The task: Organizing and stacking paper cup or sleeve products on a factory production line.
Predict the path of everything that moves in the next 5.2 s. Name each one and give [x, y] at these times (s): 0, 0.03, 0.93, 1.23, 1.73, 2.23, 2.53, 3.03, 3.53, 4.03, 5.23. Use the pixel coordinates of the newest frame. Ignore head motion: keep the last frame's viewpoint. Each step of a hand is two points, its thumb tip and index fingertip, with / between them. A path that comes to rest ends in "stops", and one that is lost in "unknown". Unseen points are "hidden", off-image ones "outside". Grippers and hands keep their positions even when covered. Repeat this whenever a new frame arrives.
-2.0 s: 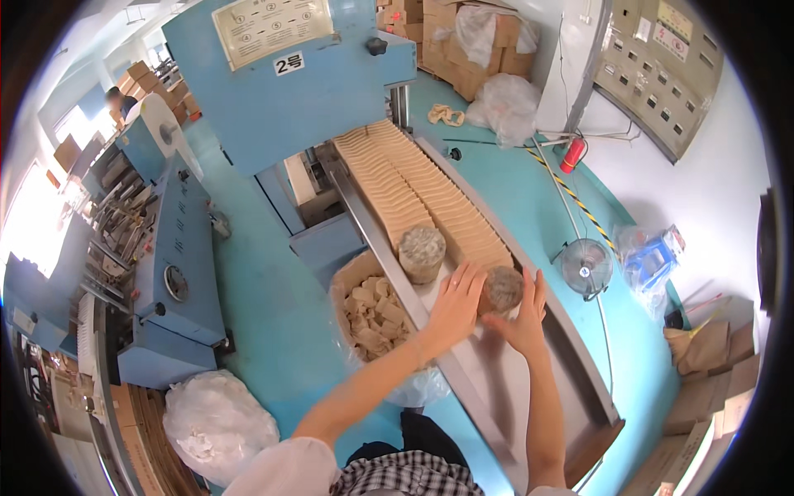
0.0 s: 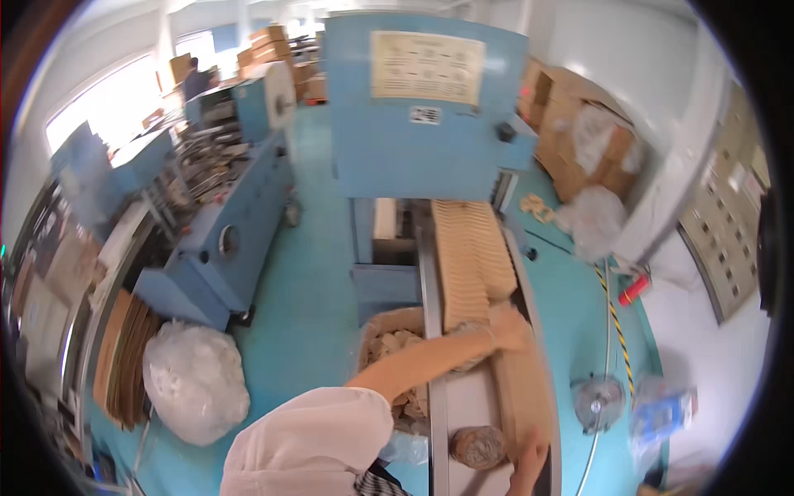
left hand: [525, 345]/[509, 330] [506, 345]/[492, 329] outside unknown

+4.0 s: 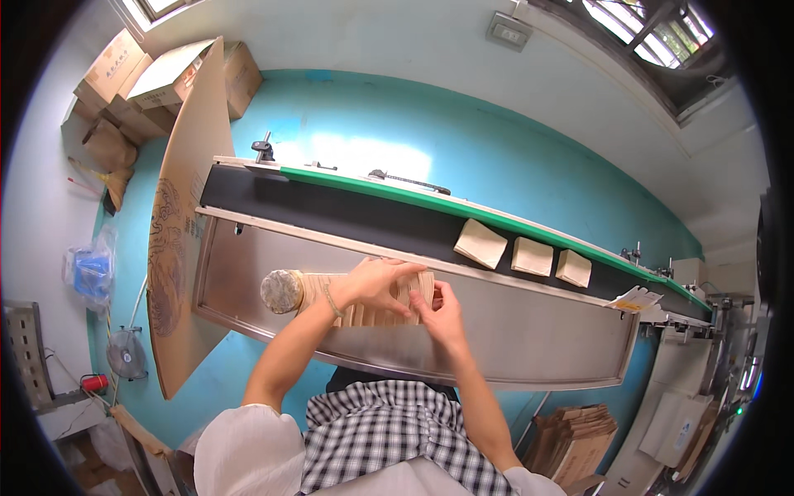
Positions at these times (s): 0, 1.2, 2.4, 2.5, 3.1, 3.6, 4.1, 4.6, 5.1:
long stack of brown folded paper: [367, 299] [365, 297] [358, 301] [362, 301] [357, 305] [349, 303] stops
left hand: [408, 311]/[419, 271] [405, 307]/[415, 261] [388, 311]/[395, 269] [386, 312]/[394, 271] [374, 314]/[384, 275] [367, 313]/[376, 270] [364, 313]/[371, 275] [358, 315]/[370, 274] [355, 310]/[358, 274]
right hand: [422, 290]/[429, 283] [422, 280]/[420, 286] [404, 287]/[408, 285] [406, 293]/[408, 290] [403, 293]/[402, 289] [381, 290]/[387, 287] [383, 282]/[400, 277] [370, 294]/[381, 286] [398, 272]/[395, 273]

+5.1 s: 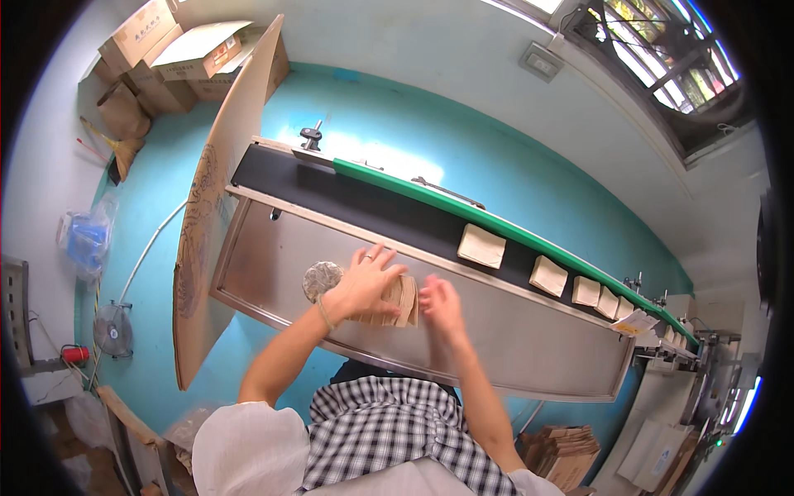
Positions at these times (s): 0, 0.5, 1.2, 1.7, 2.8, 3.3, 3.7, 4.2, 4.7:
long stack of brown folded paper: [385, 301] [395, 307] [419, 297] [424, 299] [422, 296] [423, 297] [424, 297] [440, 255] [448, 294]
small stack of folded paper: hidden hidden hidden hidden hidden [495, 258] [495, 258] [495, 258] [574, 299]
left hand: [395, 310]/[403, 275] [392, 329]/[356, 306] [430, 315]/[402, 271] [425, 308]/[402, 268] [429, 315]/[395, 275] [425, 312]/[407, 280] [424, 312]/[407, 278] [432, 265]/[433, 246] [423, 298]/[432, 283]
right hand: [437, 278]/[432, 279] [417, 301]/[417, 294] [438, 291]/[434, 290] [447, 281]/[443, 281] [430, 295]/[427, 293] [437, 288]/[436, 285] [430, 299]/[426, 295] [484, 285]/[498, 275] [573, 296]/[585, 299]

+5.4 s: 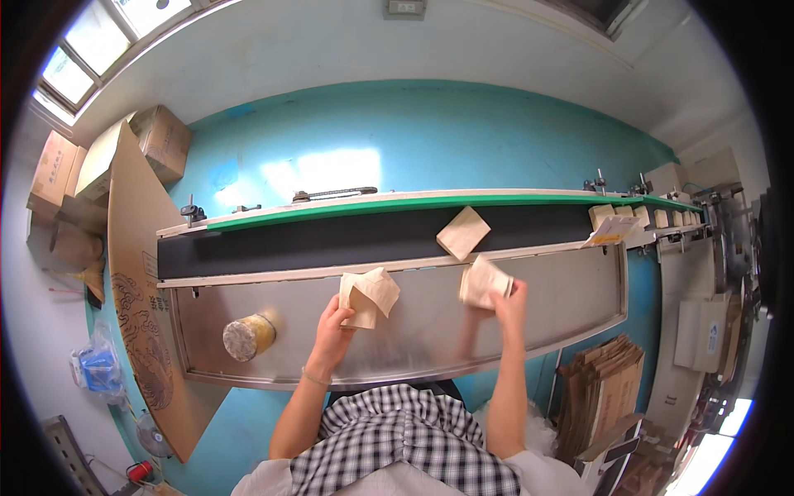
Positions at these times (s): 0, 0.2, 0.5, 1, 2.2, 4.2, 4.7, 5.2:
long stack of brown folded paper: [366, 298] [359, 301] [336, 298] [323, 301] [587, 221] stops
small stack of folded paper: [485, 284] [476, 320] [476, 320] [476, 320] [476, 320] [486, 317] [428, 305] [433, 275]
small stack of folded paper: [463, 233] [463, 233] [455, 255] [397, 307] stops
left hand: [349, 311]/[355, 292] [348, 311]/[353, 291] [347, 309]/[349, 289] [352, 307]/[354, 289] [384, 272]/[374, 248] [454, 321]/[444, 301] [422, 318]/[412, 282] [420, 273]/[409, 258]
right hand: [494, 283]/[511, 276] [496, 244]/[518, 226] [464, 250]/[473, 237] [364, 289]/[376, 265] [458, 272]/[453, 263] [493, 320]/[494, 305] [432, 319]/[441, 295] [445, 273]/[450, 252]

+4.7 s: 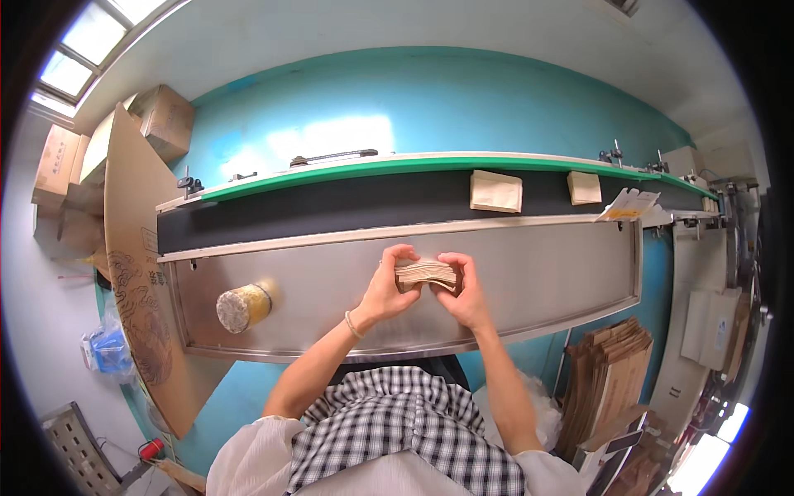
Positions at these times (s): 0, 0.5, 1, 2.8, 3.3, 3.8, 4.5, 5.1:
small stack of folded paper: [426, 274] [431, 242] [489, 184] hidden hidden hidden hidden hidden
left hand: [422, 288]/[411, 250] [420, 240]/[408, 224] [366, 338]/[363, 331] unknown
right hand: [433, 289]/[442, 264] [447, 240]/[452, 218] [477, 203]/[498, 181] unknown

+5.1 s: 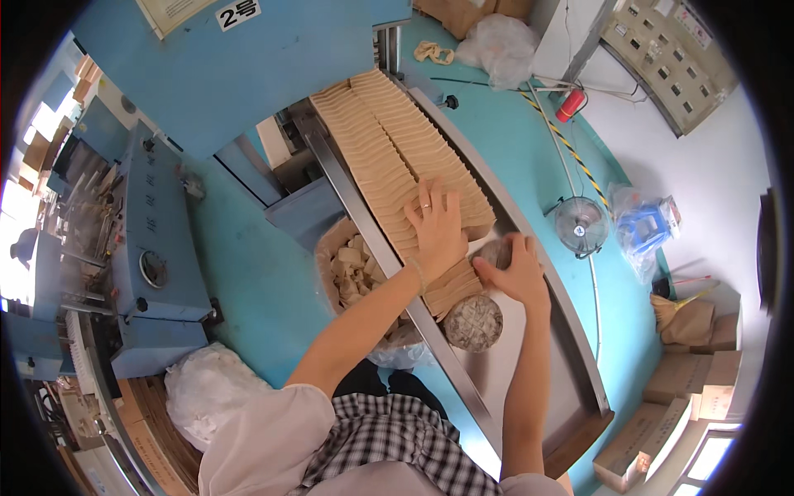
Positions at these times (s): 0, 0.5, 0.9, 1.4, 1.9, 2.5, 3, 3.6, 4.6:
brown cylindrical weight: [496, 258] [506, 278] [512, 279] [487, 219] [486, 227] [484, 236] [484, 236] [484, 236] hidden
small bunch of brown folded paper: hidden [478, 227] [481, 229] [533, 217] [426, 244] [360, 265] [369, 267] [328, 305] outside
left hand: [460, 228]/[455, 195] [493, 280]/[496, 267] [519, 297]/[512, 271] [490, 221]/[486, 211] [423, 216]/[418, 231] [356, 260]/[352, 258] [358, 266]/[357, 262] [316, 313]/[314, 291] outside
right hand: [483, 260]/[509, 237] [484, 200]/[489, 216] [490, 212]/[490, 218] [563, 198]/[554, 201] [445, 208]/[440, 215] [360, 249]/[373, 242] [376, 253]/[378, 250] [334, 295]/[337, 270] [294, 397]/[295, 393]

